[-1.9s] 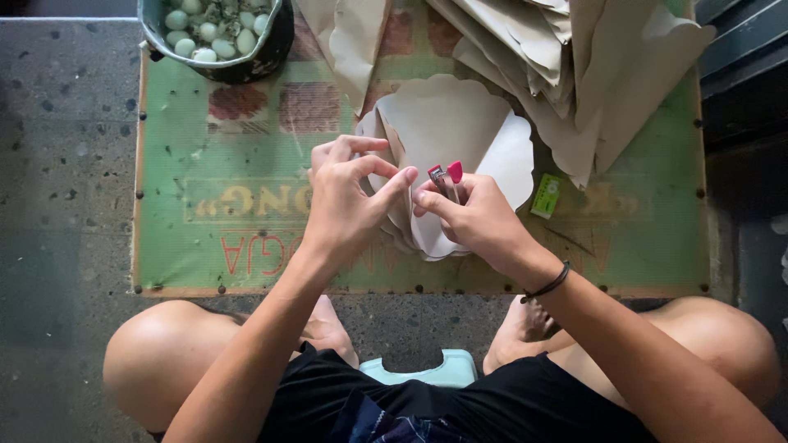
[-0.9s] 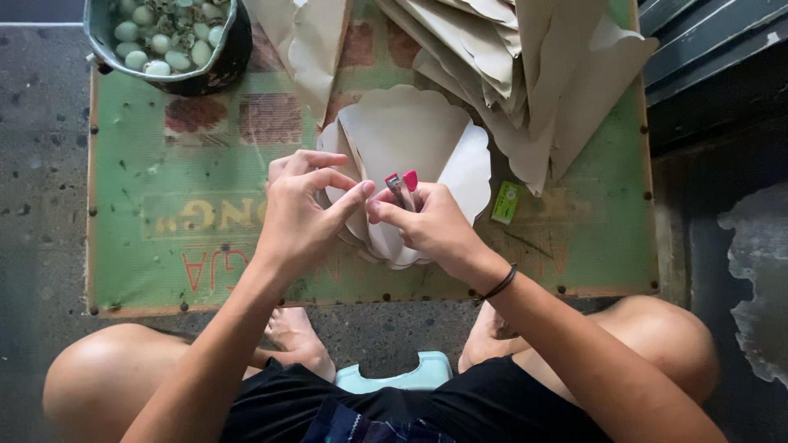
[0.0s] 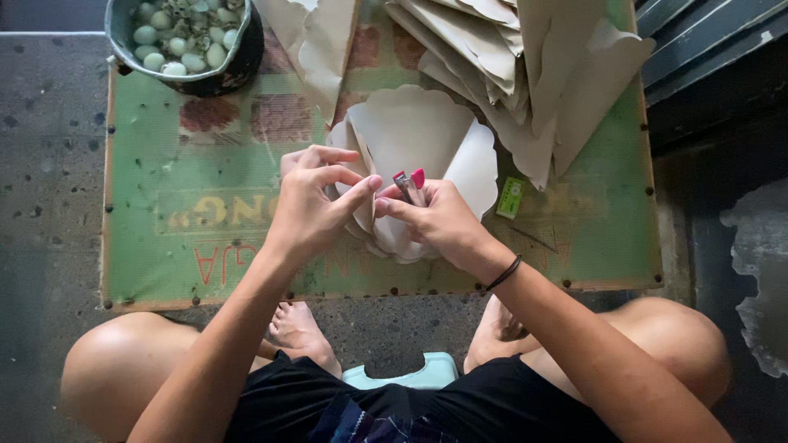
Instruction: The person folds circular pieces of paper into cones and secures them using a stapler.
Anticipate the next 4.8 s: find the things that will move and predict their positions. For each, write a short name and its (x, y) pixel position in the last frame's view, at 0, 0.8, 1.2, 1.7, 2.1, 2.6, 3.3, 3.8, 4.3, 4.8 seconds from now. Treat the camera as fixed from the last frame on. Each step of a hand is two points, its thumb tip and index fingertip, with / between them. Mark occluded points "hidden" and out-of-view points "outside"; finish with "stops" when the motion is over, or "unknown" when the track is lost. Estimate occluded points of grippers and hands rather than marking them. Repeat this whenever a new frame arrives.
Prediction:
pink and silver stapler: (410, 187) (404, 189) (406, 188) (454, 153) (446, 163) (499, 154) (452, 182) (428, 210) (468, 174) (499, 140)
scalloped brown paper sheet: (415, 151) (417, 151) (417, 151) (412, 140) (428, 170) (394, 105) (358, 102) (321, 100) (377, 90) (398, 145)
left hand: (377, 186)/(366, 188) (381, 184)/(372, 189) (384, 186)/(371, 185) (383, 189)/(328, 124) (400, 208)/(409, 174) (386, 191)/(350, 123) (384, 193)/(382, 194) (345, 165)/(263, 118) (391, 208)/(384, 201) (411, 234)/(408, 247)
right hand: (379, 204)/(379, 205) (380, 202)/(378, 212) (385, 203)/(389, 217) (427, 174)/(458, 195) (429, 178)/(452, 194) (456, 188)/(474, 188) (402, 192)/(413, 195) (376, 239)/(404, 211) (397, 203)/(440, 185) (433, 166)/(471, 153)

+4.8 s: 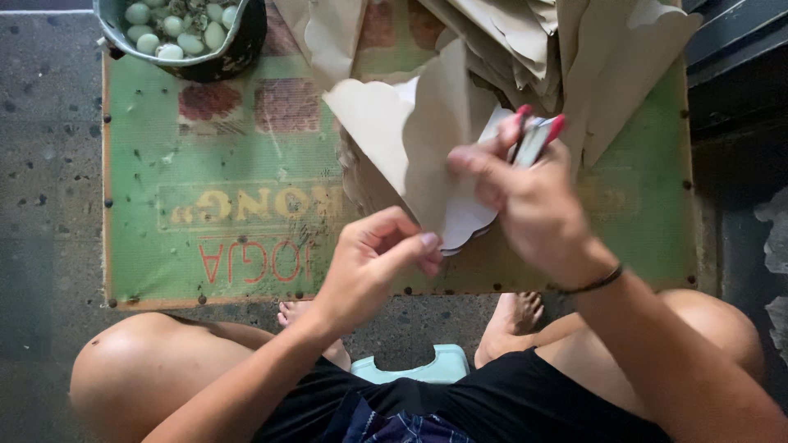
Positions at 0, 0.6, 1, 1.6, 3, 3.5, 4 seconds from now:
pink and silver stapler: (533, 137) (603, 99) (475, 159) (410, 244) (527, 188) (495, 207) (463, 241)
scalloped brown paper sheet: (419, 141) (427, 160) (312, 105) (275, 107) (431, 141) (438, 161) (446, 178)
left hand: (433, 241)/(429, 254) (460, 279)/(444, 267) (354, 169)/(358, 164) (343, 180)/(343, 172) (399, 227)/(403, 204) (408, 246)/(407, 260) (399, 261)/(413, 274)
right hand: (457, 164)/(500, 151) (524, 104)/(576, 98) (457, 163)/(460, 170) (391, 257)/(382, 241) (485, 226)/(492, 158) (458, 260)/(457, 203) (438, 276)/(428, 226)

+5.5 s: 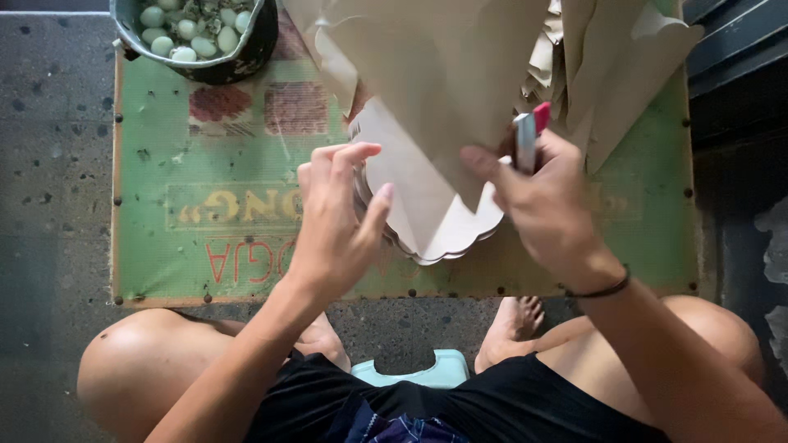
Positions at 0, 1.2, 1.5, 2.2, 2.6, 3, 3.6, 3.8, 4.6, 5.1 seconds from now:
pink and silver stapler: (529, 138) (432, 224) (433, 227) (422, 195) (420, 193) (426, 195) (439, 185) (438, 184) (475, 166) (558, 121)
scalloped brown paper sheet: (437, 74) (296, 39) stops
scalloped brown paper sheet: (425, 203) (425, 203) (425, 203) (425, 203) (441, 155) (443, 153) (450, 148) (450, 147) (447, 152) (434, 158)
left hand: (389, 186)/(381, 155) (288, 77)/(258, 33) (320, 131)/(320, 117) (360, 167)/(356, 146) (363, 164)/(358, 146) (362, 164)/(359, 148) (398, 194)/(398, 190) (400, 192)/(399, 190) (420, 192)/(380, 146) (410, 197)/(410, 185)
right hand: (465, 155)/(492, 168) (402, 253)/(414, 248) (410, 255)/(411, 246) (391, 222)/(401, 213) (388, 217)/(396, 210) (401, 212)/(414, 222) (406, 209)/(406, 214) (412, 203)/(416, 206) (449, 170)/(439, 185) (525, 119)/(552, 141)

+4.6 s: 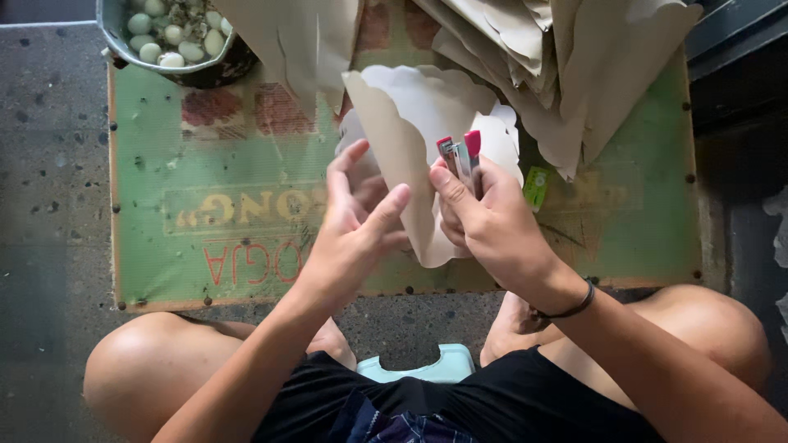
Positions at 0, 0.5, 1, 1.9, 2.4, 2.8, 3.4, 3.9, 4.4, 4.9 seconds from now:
pink and silver stapler: (462, 160) (545, 111) (525, 125) (451, 197) (440, 213) (466, 188) (515, 144) (571, 94) (419, 222) (418, 229)
scalloped brown paper sheet: (431, 148) (421, 154) (431, 148) (367, 104) (298, 112) (335, 97) (397, 134) (289, 89) (246, 99) (265, 102)
left hand: (404, 189)/(367, 143) (399, 194)/(399, 181) (436, 238)/(435, 197) (393, 193)/(382, 195) (290, 131)/(291, 127) (354, 193)/(343, 204) (411, 249)/(404, 255) (377, 197)/(376, 199) (371, 190)/(372, 194) (385, 205)/(382, 197)
right hand: (435, 165)/(427, 181) (512, 110)/(541, 132) (488, 164)/(516, 146) (394, 219)/(417, 207) (389, 251)/(401, 237) (397, 226)/(448, 203) (436, 181)/(484, 166) (542, 85)/(544, 103) (388, 241)/(403, 225) (394, 240)/(428, 247)

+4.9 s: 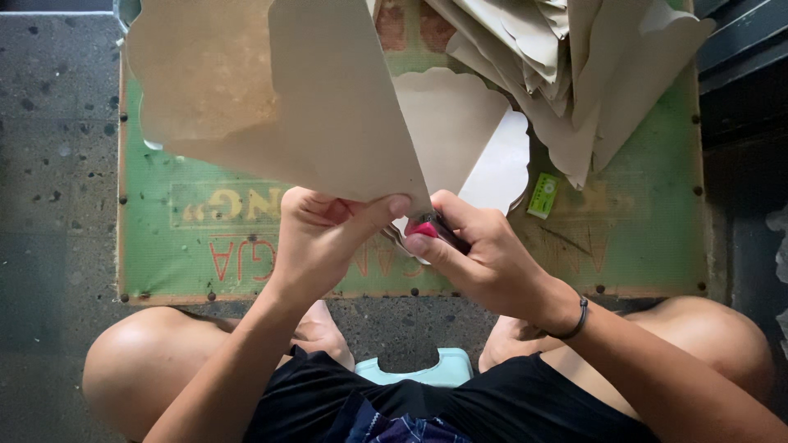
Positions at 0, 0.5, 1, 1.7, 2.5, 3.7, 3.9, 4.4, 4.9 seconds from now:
pink and silver stapler: (435, 231) (421, 245) (553, 160) (495, 231) (526, 148) (451, 210) (433, 214) (426, 207) (429, 205)
scalloped brown paper sheet: (289, 98) (218, 103) (432, 126) (469, 185) (393, 121) (294, 40) stops
left hand: (404, 206)/(401, 198) (340, 165)/(365, 130) (391, 191)/(414, 197) (430, 242)/(412, 263) (361, 186)/(372, 189) (369, 175)/(362, 165) (375, 175)/(372, 166) (376, 174)/(374, 165) (381, 173)/(375, 164)
right hand: (410, 241)/(444, 249) (392, 261)/(404, 251) (517, 180)/(530, 146) (466, 275)/(469, 228) (486, 157)/(506, 125) (421, 233)/(447, 205) (405, 235)/(423, 210) (399, 218)/(413, 210) (409, 218)/(409, 215)

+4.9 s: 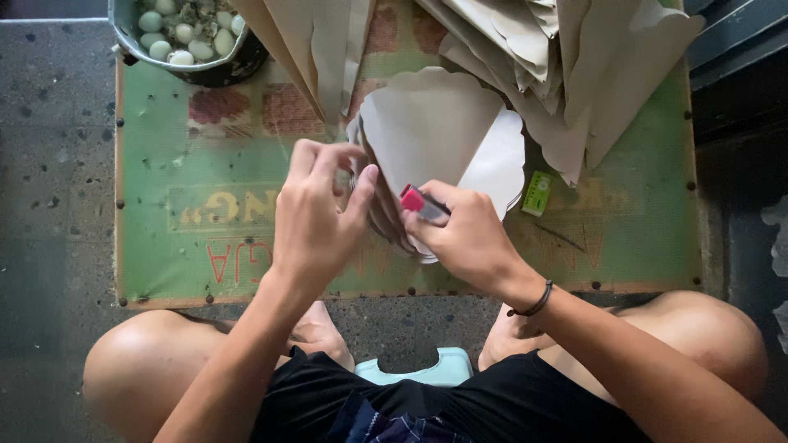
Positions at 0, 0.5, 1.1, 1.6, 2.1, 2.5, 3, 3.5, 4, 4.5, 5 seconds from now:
pink and silver stapler: (424, 206) (461, 175) (552, 124) (506, 151) (479, 163) (475, 192) (440, 228) (466, 195) (509, 168) (613, 91) (430, 212)
scalloped brown paper sheet: (440, 148) (436, 135) (439, 145) (437, 173) (437, 162) (405, 138) (335, 115) (327, 98) (389, 144) (328, 106) (301, 78)
left hand: (375, 174)/(369, 166) (414, 190)/(415, 173) (410, 206)/(373, 187) (436, 246)/(415, 162) (422, 232)/(448, 184) (390, 194)/(388, 160) (335, 148)/(332, 132) (379, 191)/(387, 183) (413, 215)/(412, 201) (381, 180)/(388, 162) (365, 168)/(358, 147)
right hand: (404, 219)/(404, 216) (437, 190)/(442, 206) (520, 138)/(542, 135) (475, 184)/(500, 179) (443, 173)/(457, 170) (424, 191)/(435, 199) (399, 244)/(417, 234) (405, 227)/(450, 212) (431, 197)/(474, 187) (555, 85)/(580, 107) (393, 227)/(411, 238)

